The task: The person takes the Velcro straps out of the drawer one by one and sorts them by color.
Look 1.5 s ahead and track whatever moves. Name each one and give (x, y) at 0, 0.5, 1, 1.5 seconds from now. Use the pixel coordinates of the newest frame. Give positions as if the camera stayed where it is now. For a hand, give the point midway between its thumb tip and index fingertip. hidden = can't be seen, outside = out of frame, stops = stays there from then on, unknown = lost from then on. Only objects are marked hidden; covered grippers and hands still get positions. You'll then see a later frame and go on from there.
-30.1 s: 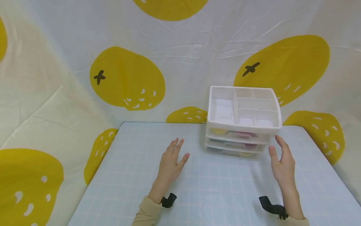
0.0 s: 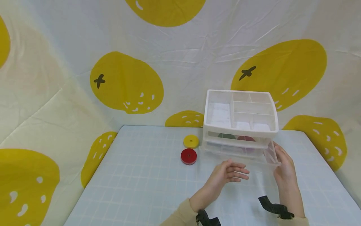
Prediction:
clear plastic drawer: (240, 153) (239, 148) (238, 145) (237, 138)
left hand: (241, 164) (244, 155) (243, 148) (242, 143)

